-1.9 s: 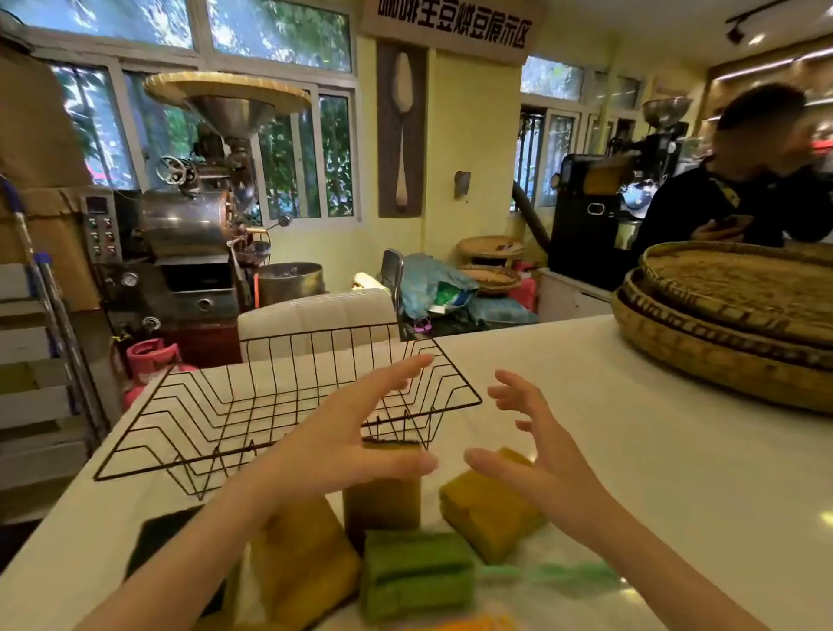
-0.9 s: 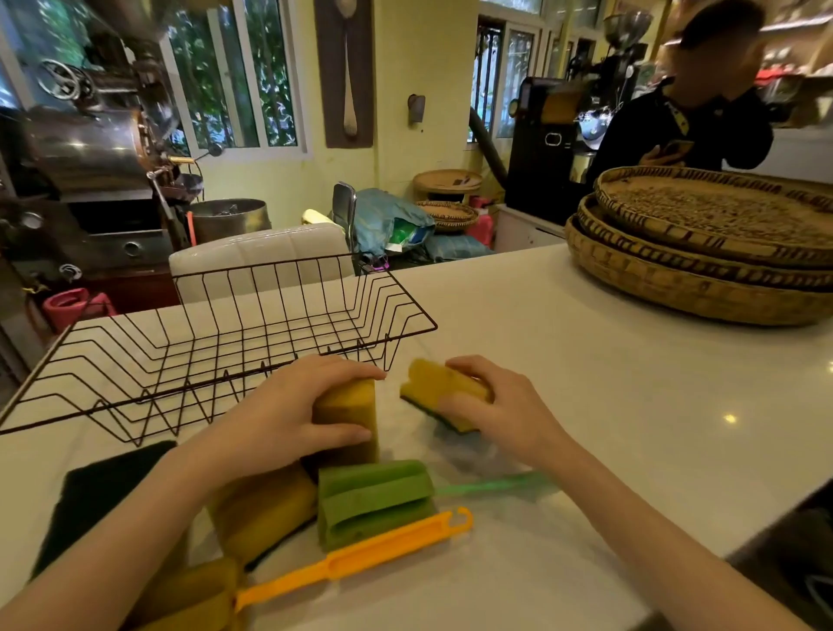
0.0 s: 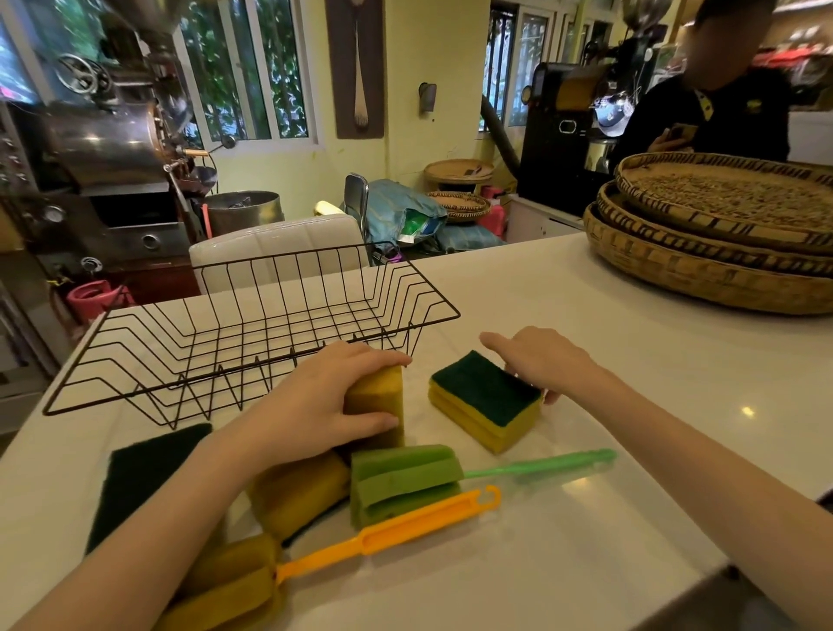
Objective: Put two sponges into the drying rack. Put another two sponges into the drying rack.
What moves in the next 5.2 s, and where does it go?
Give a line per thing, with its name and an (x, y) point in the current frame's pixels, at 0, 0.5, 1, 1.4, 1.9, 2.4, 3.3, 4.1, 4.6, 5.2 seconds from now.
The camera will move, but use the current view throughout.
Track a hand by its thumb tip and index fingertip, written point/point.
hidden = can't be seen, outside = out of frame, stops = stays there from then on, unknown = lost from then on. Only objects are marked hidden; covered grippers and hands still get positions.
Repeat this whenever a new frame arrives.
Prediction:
yellow sponge with green scouring pad: (485, 399) (482, 401) (476, 398) (475, 398) (501, 312) (395, 231) (361, 302) (355, 298) stops
yellow sponge with green scouring pad: (375, 406) (389, 397) (385, 394) (384, 393) (404, 322) (325, 266) (313, 309) (318, 309) (312, 308) (300, 311)
left hand: (402, 420)/(419, 356) (391, 424)/(395, 402) (395, 430)/(412, 394) (393, 431)/(391, 376) (408, 348)/(412, 298) (344, 274)/(323, 237) (346, 307)/(315, 293) (308, 323)/(316, 294) (318, 329)/(318, 295) (231, 386)/(223, 295)
right hand: (479, 332)/(504, 371) (458, 380)/(487, 366) (461, 376)/(471, 352) (465, 397)/(472, 363) (492, 295)/(495, 282) (384, 228)/(410, 211) (336, 296)/(357, 283) (336, 295)/(348, 279) (336, 287)/(355, 294) (193, 370)/(190, 292)

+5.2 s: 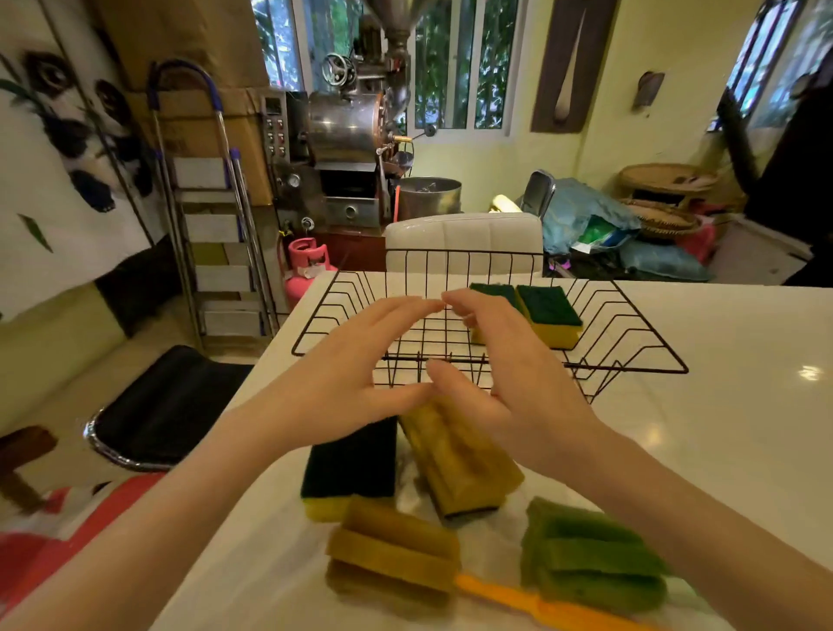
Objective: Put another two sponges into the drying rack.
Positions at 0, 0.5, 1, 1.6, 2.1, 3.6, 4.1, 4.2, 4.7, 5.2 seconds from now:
yellow sponge with dark green pad: (351, 466) (364, 450) (362, 448) (355, 452) (357, 451) (397, 289) (394, 309) stops
stained yellow sponge with green pad: (458, 455) (446, 444) (476, 436) (469, 440) (456, 454) (487, 273) (448, 280) (446, 283) (447, 307) (445, 310)
left hand: (450, 387)/(457, 295) (398, 471)/(400, 393) (383, 487)/(392, 395) (377, 487)/(385, 397) (381, 492)/(381, 427) (393, 318)/(414, 242) (394, 325)/(416, 282) (393, 327)/(414, 283) (391, 327)/(413, 282) (400, 327)/(414, 287)
right hand: (423, 363)/(433, 287) (380, 457)/(410, 364) (419, 423)/(433, 361) (457, 402)/(450, 390) (456, 495)/(413, 442) (491, 304)/(485, 237) (448, 302)/(441, 247) (443, 305)/(436, 252) (439, 324)/(430, 282) (436, 326)/(429, 287)

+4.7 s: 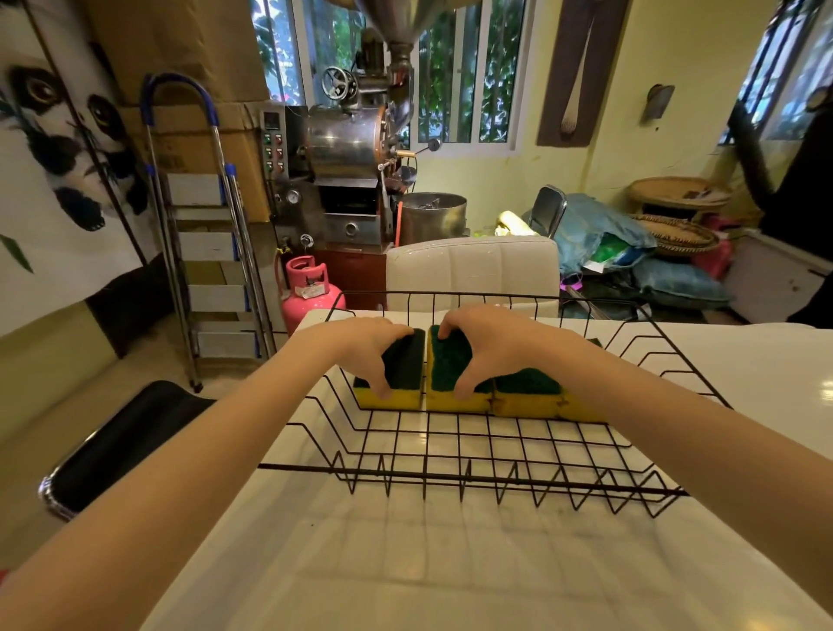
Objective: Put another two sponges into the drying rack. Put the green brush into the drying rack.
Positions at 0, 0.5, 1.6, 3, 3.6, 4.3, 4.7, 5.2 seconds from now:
green sponge brush: outside outside outside (651, 518) (463, 372) (420, 409) (421, 418) (417, 419)
left hand: (390, 393)/(417, 333) (400, 393)/(418, 339) outside/(673, 356) (674, 622)/(696, 482) (442, 392)/(458, 338) (403, 417)/(415, 376) stops
right hand: (450, 394)/(438, 335) (445, 394)/(436, 340) (616, 554)/(642, 380) (804, 561)/(803, 544) (577, 393)/(577, 392) (521, 414)/(492, 420) (509, 434)/(490, 436) (518, 426)/(491, 416)

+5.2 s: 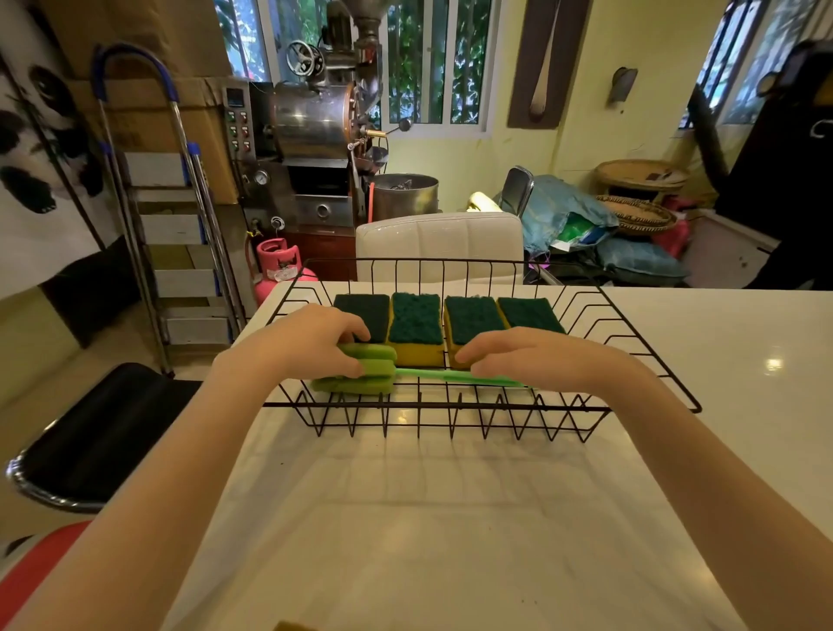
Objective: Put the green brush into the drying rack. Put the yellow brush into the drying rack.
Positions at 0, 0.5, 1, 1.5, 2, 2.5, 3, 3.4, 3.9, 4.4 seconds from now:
yellow sponge brush with orange handle: outside outside outside outside (398, 546) (399, 330) (417, 246) (562, 177) (555, 265) (537, 387)
left hand: (367, 368)/(376, 336) (404, 372)/(418, 301) outside/(410, 495) outside/(393, 630) outside/(397, 509) (366, 366)/(375, 273) (414, 246)/(389, 168) (444, 282)/(440, 239) (415, 334)/(436, 325) (404, 390)/(422, 392)
right hand: (466, 366)/(445, 362) (435, 388)/(411, 279) outside/(399, 512) outside (487, 615)/(451, 578) (482, 355)/(452, 348) (463, 306)/(451, 298) (510, 252)/(507, 234) (510, 332)/(493, 328) (544, 391)/(522, 351)

